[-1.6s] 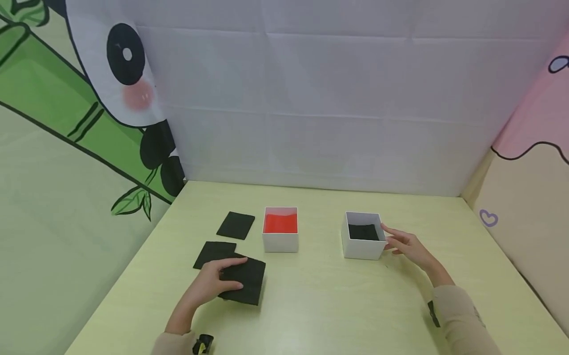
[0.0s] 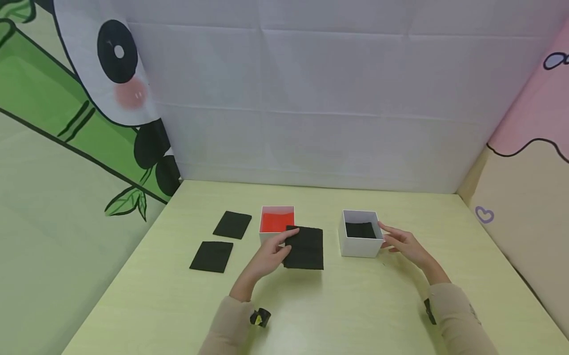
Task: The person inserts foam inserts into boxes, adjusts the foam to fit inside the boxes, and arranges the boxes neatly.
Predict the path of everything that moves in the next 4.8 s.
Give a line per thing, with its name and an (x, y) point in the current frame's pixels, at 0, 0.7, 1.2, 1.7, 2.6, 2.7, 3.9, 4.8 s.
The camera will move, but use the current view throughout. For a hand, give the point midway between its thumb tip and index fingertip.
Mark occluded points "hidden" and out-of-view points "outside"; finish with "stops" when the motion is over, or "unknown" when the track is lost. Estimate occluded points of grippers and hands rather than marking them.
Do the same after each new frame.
black square foam insert: (304, 248) (328, 231) (342, 222) (354, 212) (365, 215) stops
left hand: (287, 238) (309, 225) (323, 216) (337, 207) (348, 209) (348, 209) (348, 218) (362, 226)

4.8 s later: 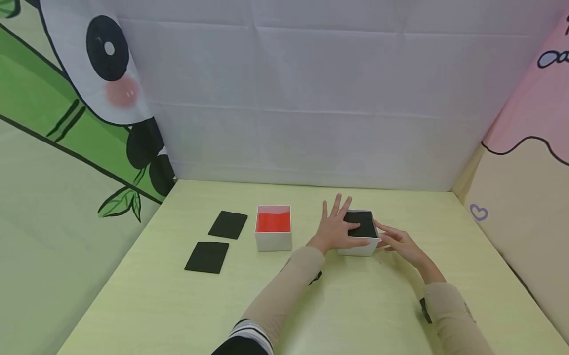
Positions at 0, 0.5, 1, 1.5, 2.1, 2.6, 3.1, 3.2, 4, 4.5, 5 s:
left hand: (355, 232) (351, 236) (341, 241) (343, 240) (345, 237) (342, 239) (339, 242) (337, 243) (324, 247) (316, 249) (297, 246)

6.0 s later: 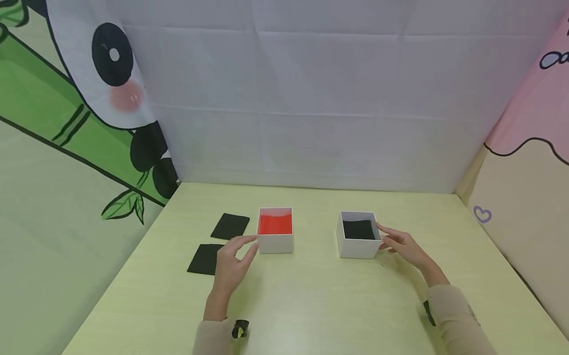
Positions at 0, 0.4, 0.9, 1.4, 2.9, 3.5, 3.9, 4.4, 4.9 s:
black square foam insert: (208, 259) (208, 259) (208, 259) (208, 259) (210, 258) (210, 258) (213, 255) (216, 255) (223, 263)
left hand: (250, 240) (236, 242) (217, 247) (207, 252) (209, 259) (205, 254) (208, 249) (211, 250) (218, 258)

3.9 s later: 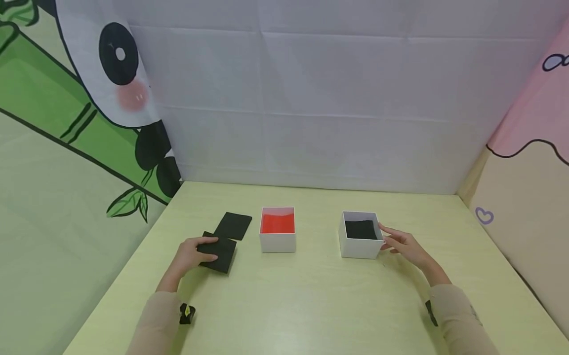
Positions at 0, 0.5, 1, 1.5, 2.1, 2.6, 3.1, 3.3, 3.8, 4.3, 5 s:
black square foam insert: (217, 252) (220, 253) (227, 260) (248, 263) (287, 260) (308, 254) (333, 246) (339, 241) (351, 227) (356, 223) (360, 222)
left hand: (211, 247) (214, 248) (221, 256) (242, 257) (278, 254) (293, 245) (315, 238) (322, 233) (333, 221) (337, 220) (342, 218)

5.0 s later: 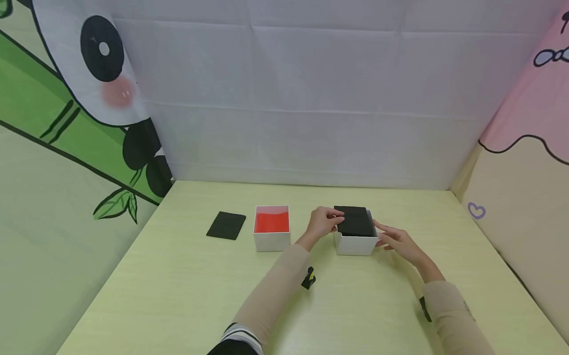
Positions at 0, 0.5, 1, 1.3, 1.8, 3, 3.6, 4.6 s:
left hand: (336, 216) (339, 221) (339, 223) (342, 227) (343, 231) (356, 238) (354, 241) (352, 237)

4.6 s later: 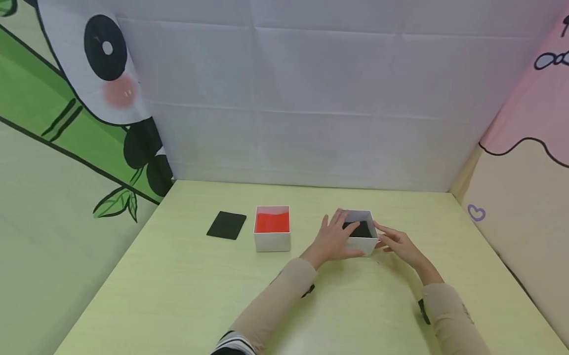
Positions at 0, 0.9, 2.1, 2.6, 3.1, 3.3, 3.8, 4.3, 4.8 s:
left hand: (353, 237) (342, 244) (306, 252) (291, 255) (263, 245) (251, 240) (232, 229) (228, 220) (226, 215)

